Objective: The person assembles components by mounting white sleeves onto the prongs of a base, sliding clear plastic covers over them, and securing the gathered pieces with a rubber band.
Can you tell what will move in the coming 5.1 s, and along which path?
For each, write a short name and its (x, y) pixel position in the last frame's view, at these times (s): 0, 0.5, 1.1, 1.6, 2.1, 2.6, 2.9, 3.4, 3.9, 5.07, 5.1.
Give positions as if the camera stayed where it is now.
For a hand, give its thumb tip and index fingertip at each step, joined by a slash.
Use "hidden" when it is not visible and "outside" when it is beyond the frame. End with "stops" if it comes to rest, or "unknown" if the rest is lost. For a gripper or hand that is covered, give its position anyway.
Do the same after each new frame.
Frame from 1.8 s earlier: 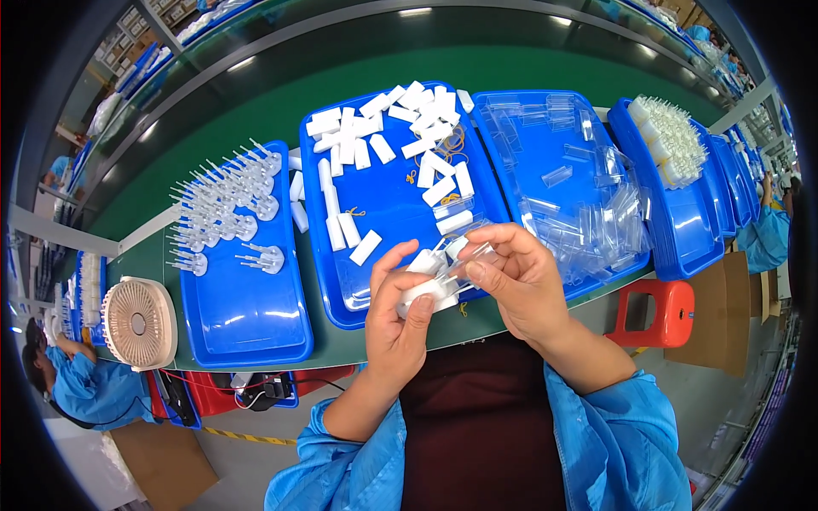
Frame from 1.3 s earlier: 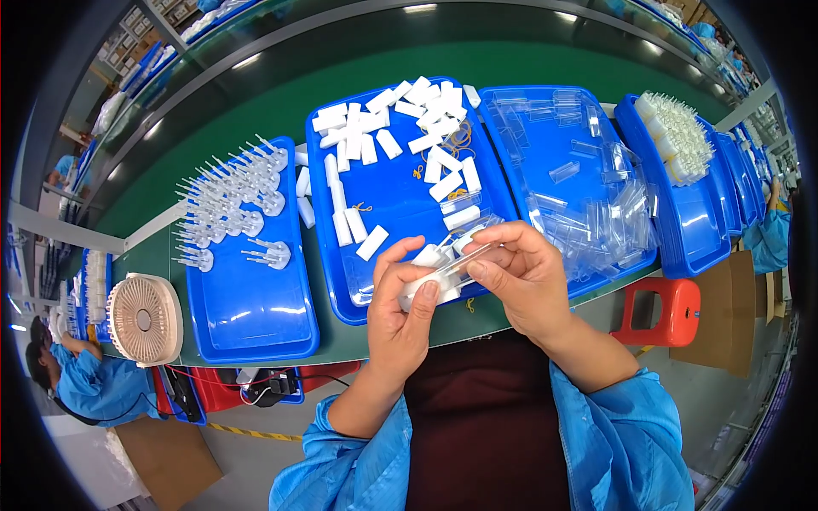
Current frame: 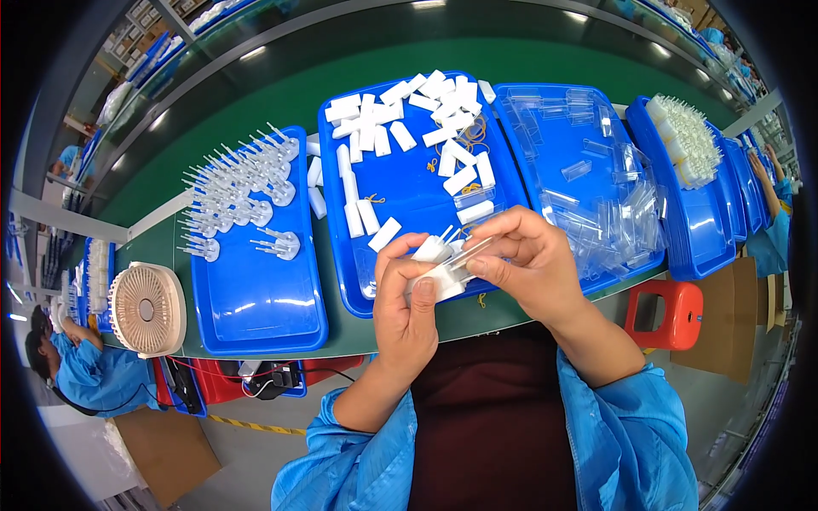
pronged base with white sleeves: (436, 271) (433, 277) (447, 293) (454, 287) (466, 287) (479, 287) (484, 287) (473, 286) (462, 271) stops
clear plastic cover: (463, 257) (463, 266) (450, 301) (455, 296) hidden hidden hidden hidden hidden hidden hidden
clear plastic cover: (576, 170) (576, 170) (576, 170) (576, 170) (576, 170) (576, 170) (576, 170) (565, 165) (526, 223) (496, 245) (496, 246)
left hand: (433, 276)/(436, 268) (450, 290)/(439, 270) (452, 316)/(433, 260) (465, 306)/(443, 251) (463, 304)/(458, 266) (487, 301)/(478, 263) (488, 302)/(485, 274) (475, 297)/(471, 279) (471, 288)/(463, 267) (469, 284)/(457, 263) (468, 284)/(457, 262)
right hand: (473, 267)/(474, 240) (482, 274)/(476, 241) (465, 301)/(467, 277) (465, 311)/(463, 265) (485, 316)/(482, 289) (502, 317)/(503, 310) (511, 318)/(514, 311) (576, 172)/(562, 160) (534, 233)/(526, 181) (504, 256)/(494, 217) (504, 256)/(494, 217)

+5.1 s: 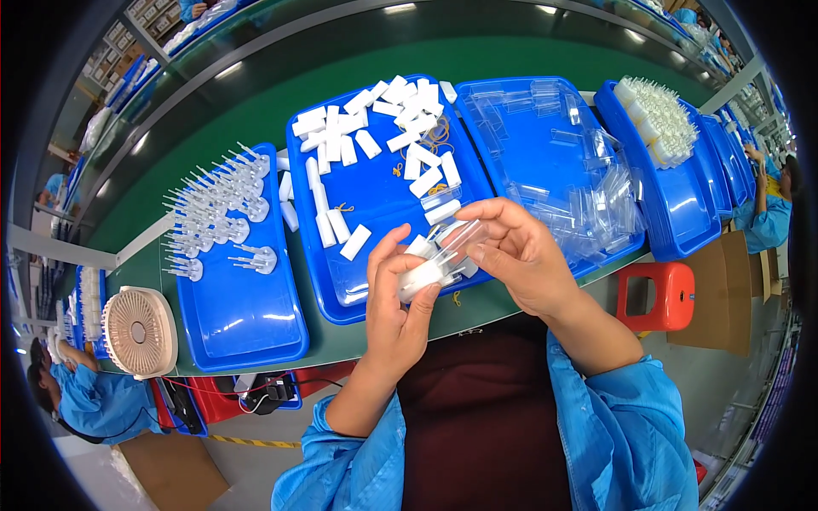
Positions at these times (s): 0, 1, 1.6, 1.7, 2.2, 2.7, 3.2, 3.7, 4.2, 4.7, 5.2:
pronged base with white sleeves: (426, 271) (422, 268) (417, 267) (416, 268) (418, 272) (422, 287) (434, 280) (453, 284) (438, 274) (419, 269) (425, 271)
clear plastic cover: (460, 244) (453, 247) (449, 258) (446, 256) (450, 265) (424, 299) (453, 291) hidden hidden hidden hidden
clear plastic cover: (565, 138) (565, 138) (565, 138) (565, 138) (565, 138) (565, 138) (565, 138) (565, 138) (558, 135) (528, 180) (464, 237)
left hand: (438, 284)/(425, 263) (426, 275)/(418, 258) (419, 267)/(416, 262) (417, 270)/(416, 264) (420, 281)/(418, 271) (451, 334)/(400, 260) (432, 300)/(424, 257) (440, 294)/(442, 269) (413, 282)/(416, 263) (424, 282)/(416, 263) (436, 288)/(427, 270)
right hand: (469, 253)/(457, 215) (465, 256)/(456, 220) (462, 268)/(457, 235) (463, 267)/(454, 233) (468, 269)/(462, 246) (445, 299)/(445, 278) (455, 307)/(455, 275) (474, 306)/(474, 283) (564, 141)/(557, 130) (517, 195)/(514, 158) (470, 237)/(453, 191)

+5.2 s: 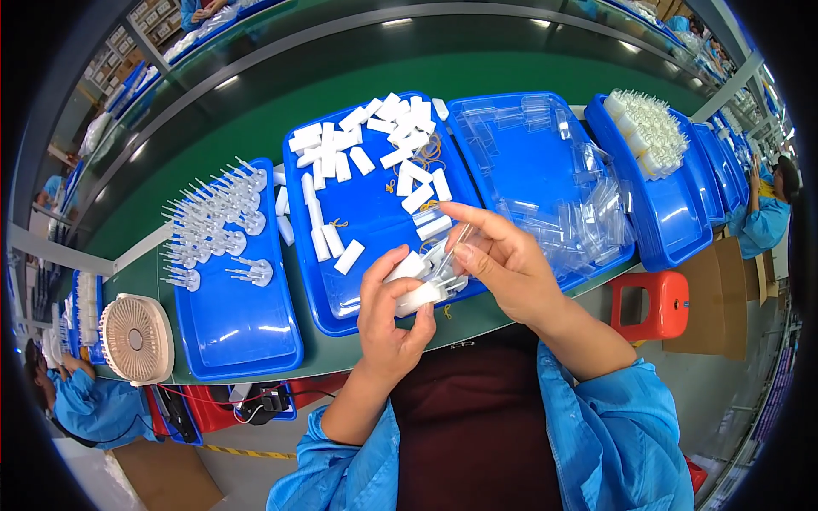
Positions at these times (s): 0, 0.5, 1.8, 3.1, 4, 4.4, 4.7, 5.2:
pronged base with white sleeves: (417, 285) (416, 285) (420, 284) (426, 293) (430, 300) (433, 291) (427, 289) (412, 285)
clear plastic cover: (454, 252) (448, 263) (446, 268) (432, 295) hidden hidden hidden hidden
clear plastic cover: hidden hidden hidden hidden hidden hidden (564, 171) (482, 215)
left hand: (427, 301)/(418, 284) (429, 300)/(419, 283) (423, 292)/(415, 277) (448, 308)/(421, 272) (437, 312)/(430, 288) (435, 306)/(421, 281) (429, 304)/(416, 279) (425, 294)/(409, 275)
right hand: (460, 252)/(444, 208) (453, 271)/(443, 233) (453, 273)/(452, 245) (447, 291)/(451, 267) (450, 328)/(449, 306) (586, 176)/(578, 163) (579, 172)/(573, 170) (487, 199)/(478, 174)

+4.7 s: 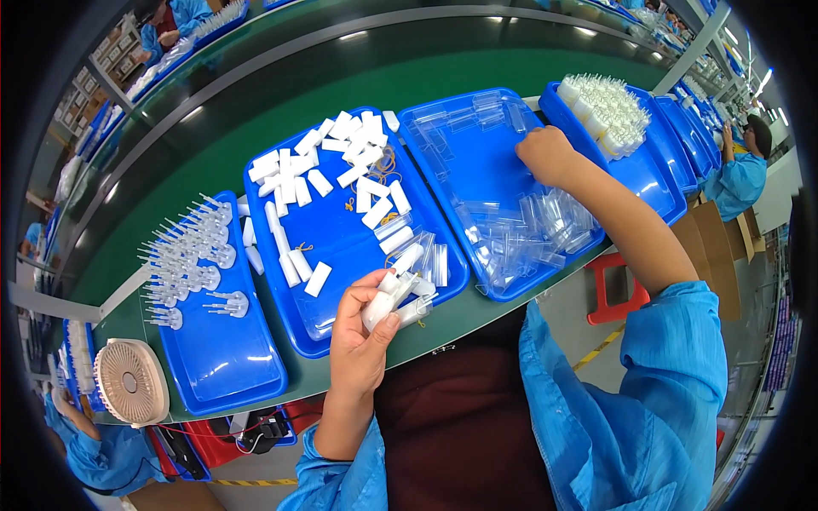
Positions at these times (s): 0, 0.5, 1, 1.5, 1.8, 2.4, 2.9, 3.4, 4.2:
pronged base with white sleeves: (395, 301) (380, 300) (382, 298) (381, 297) (380, 298) (378, 297) (380, 298) (377, 299) (381, 293)
clear plastic cover: (524, 164) (437, 222) (423, 246) (418, 251) (419, 262) (416, 260) (410, 272) (403, 277) (400, 284)
left hand: (398, 316)/(382, 294) (393, 306)/(376, 290) (400, 306)/(385, 295) (398, 305)/(384, 295) (399, 306)/(384, 295) (397, 306)/(381, 294) (399, 307)/(384, 294) (389, 304)/(380, 295) (381, 301)/(379, 293)
right hand: (539, 163)/(533, 161) (440, 205)/(429, 182) (418, 241)/(413, 225) (423, 243)/(418, 226) (423, 260)/(416, 243) (428, 254)/(411, 222) (414, 271)/(400, 243) (414, 273)/(398, 253) (413, 280)/(407, 263)

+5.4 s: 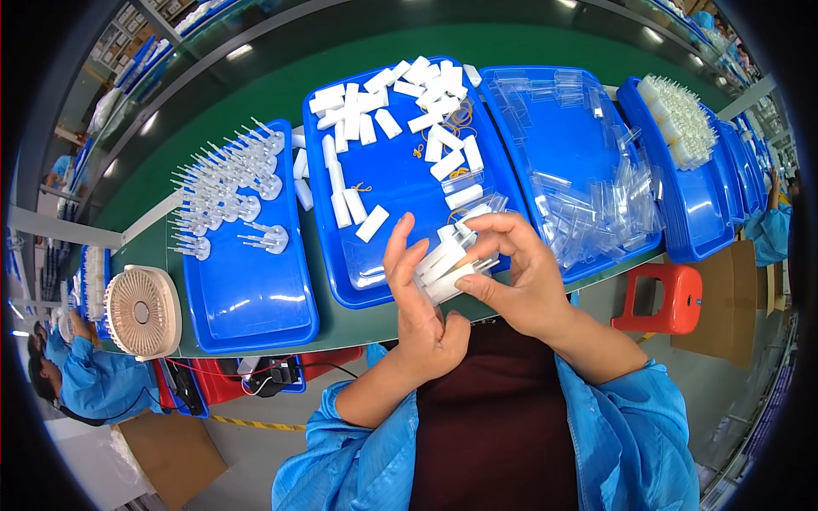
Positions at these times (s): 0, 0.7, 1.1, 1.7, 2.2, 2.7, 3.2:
pronged base with white sleeves: (446, 270) (466, 286) (458, 270) (442, 261) (443, 258) stops
clear plastic cover: hidden hidden (632, 144) (569, 151) (485, 224) (475, 227) (473, 231)
left hand: (449, 303)/(426, 240) (473, 296)/(474, 268) (459, 283)/(460, 261) (448, 271)/(434, 245) (455, 271)/(445, 251) (451, 266)/(441, 246) (450, 264)/(442, 244)
right hand: (461, 281)/(470, 225) (475, 303)/(478, 282) (624, 156)/(635, 145) (569, 160)/(564, 129) (497, 232)/(487, 189) (489, 236)/(480, 202) (489, 242)/(480, 207)

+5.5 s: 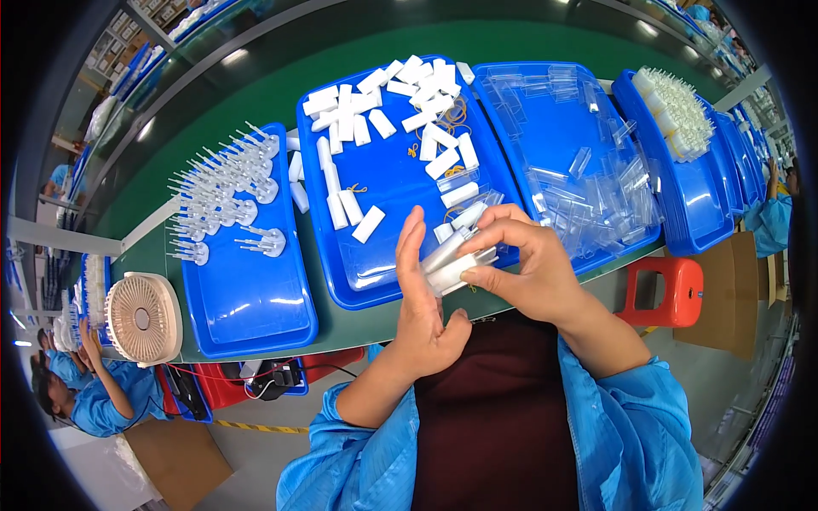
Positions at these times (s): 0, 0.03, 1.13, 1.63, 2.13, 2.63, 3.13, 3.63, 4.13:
pronged base with white sleeves: (450, 266) (450, 266) (399, 288) (372, 260) (374, 259) (389, 258) (395, 296) (433, 321) (437, 274)
yellow rubber band: hidden hidden (455, 118) (442, 133) (439, 170) (441, 246) (454, 275) (479, 302) (466, 322)
left hand: (449, 310)/(417, 221) (450, 310)/(416, 222) (429, 309)/(424, 264) (421, 274)/(395, 230) (416, 273)/(401, 245) (431, 263)/(404, 240) (427, 333)/(427, 293) (463, 339)/(412, 218) (476, 295)/(398, 193)
right hand: (468, 278)/(467, 251) (467, 279)/(467, 253) (473, 126)/(464, 117) (454, 134)/(453, 132) (448, 159)/(450, 156) (450, 235)/(451, 226) (467, 271)/(473, 262) (631, 227)/(523, 243) (538, 376)/(513, 371)

